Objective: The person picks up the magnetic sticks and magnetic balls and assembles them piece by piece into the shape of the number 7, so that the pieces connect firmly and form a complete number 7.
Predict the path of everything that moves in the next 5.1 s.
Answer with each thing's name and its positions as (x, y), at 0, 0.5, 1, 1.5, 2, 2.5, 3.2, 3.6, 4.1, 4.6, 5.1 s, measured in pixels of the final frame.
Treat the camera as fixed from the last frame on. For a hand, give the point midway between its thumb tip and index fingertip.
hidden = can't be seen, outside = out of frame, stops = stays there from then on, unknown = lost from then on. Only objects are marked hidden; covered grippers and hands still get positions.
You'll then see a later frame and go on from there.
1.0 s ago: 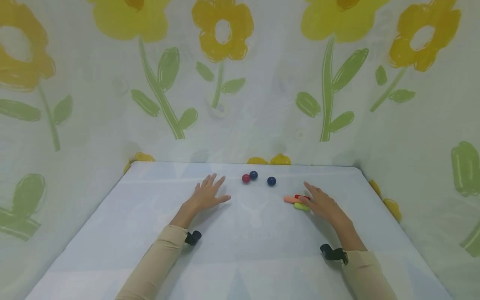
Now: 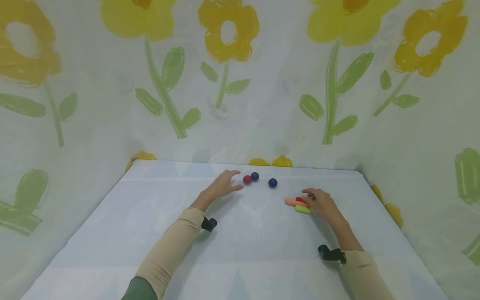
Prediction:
red magnetic ball: (247, 180) (247, 180) (247, 180) (247, 180) (248, 179) (248, 179) (248, 178) (247, 177) (250, 184) (251, 193) (249, 201)
left hand: (240, 180) (241, 176) (244, 174) (247, 176) (248, 178) (248, 179) (248, 178) (249, 178) (251, 185) (252, 194) (249, 203)

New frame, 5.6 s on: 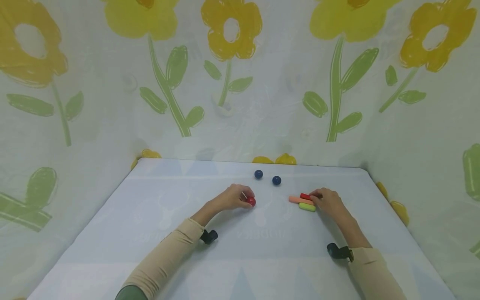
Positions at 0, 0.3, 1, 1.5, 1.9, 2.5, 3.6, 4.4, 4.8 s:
red magnetic stick: (307, 197) (307, 197) (307, 197) (306, 197) (306, 196) (305, 192) (295, 192) (286, 197) (282, 199)
right hand: (310, 198) (310, 198) (310, 198) (309, 197) (309, 196) (309, 193) (298, 194) (287, 199) (284, 201)

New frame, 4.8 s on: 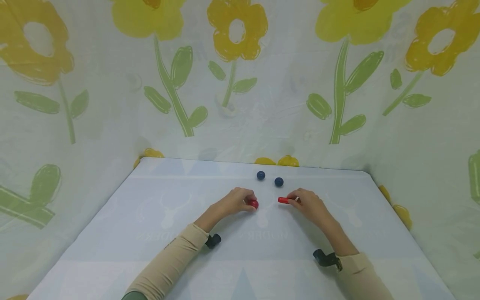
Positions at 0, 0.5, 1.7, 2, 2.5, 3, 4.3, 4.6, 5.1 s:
red magnetic stick: (285, 201) (282, 202) (273, 205) (269, 205) stops
right hand: (287, 202) (283, 203) (275, 206) (271, 207) (268, 207) (267, 207) (277, 201) (280, 197) (281, 193)

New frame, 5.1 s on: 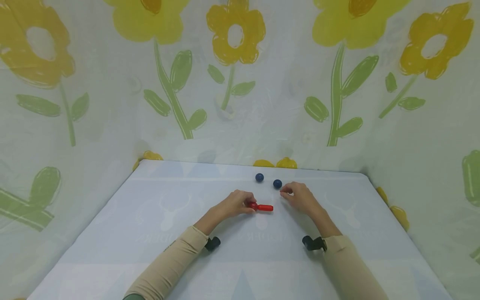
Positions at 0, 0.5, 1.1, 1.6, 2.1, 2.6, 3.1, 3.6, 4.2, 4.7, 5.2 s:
right hand: (279, 195) (278, 187) (276, 182) (274, 184) (274, 184) (273, 185) (273, 187) (274, 187) (276, 189) (275, 192) (276, 195)

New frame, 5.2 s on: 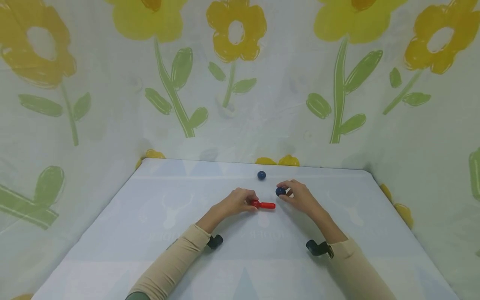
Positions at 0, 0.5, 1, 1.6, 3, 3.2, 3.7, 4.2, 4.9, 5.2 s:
dark blue magnetic ball: (281, 192) (280, 195) (281, 199) (282, 203) (281, 206) (280, 206) (280, 206) (280, 204) (280, 201) (280, 200)
right hand: (277, 193) (277, 196) (278, 201) (279, 205) (278, 208) (277, 209) (277, 209) (280, 206) (294, 200) (299, 200)

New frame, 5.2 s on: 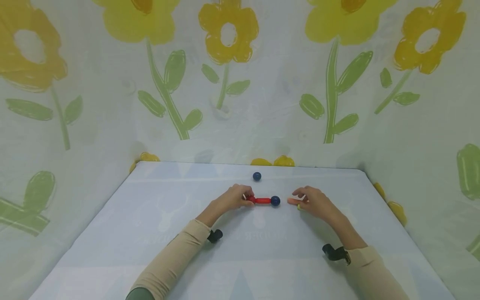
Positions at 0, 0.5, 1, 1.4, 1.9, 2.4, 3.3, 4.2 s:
orange magnetic stick: (295, 202) (295, 202) (294, 201) (294, 201) (294, 202) (295, 200) (289, 197) (282, 205)

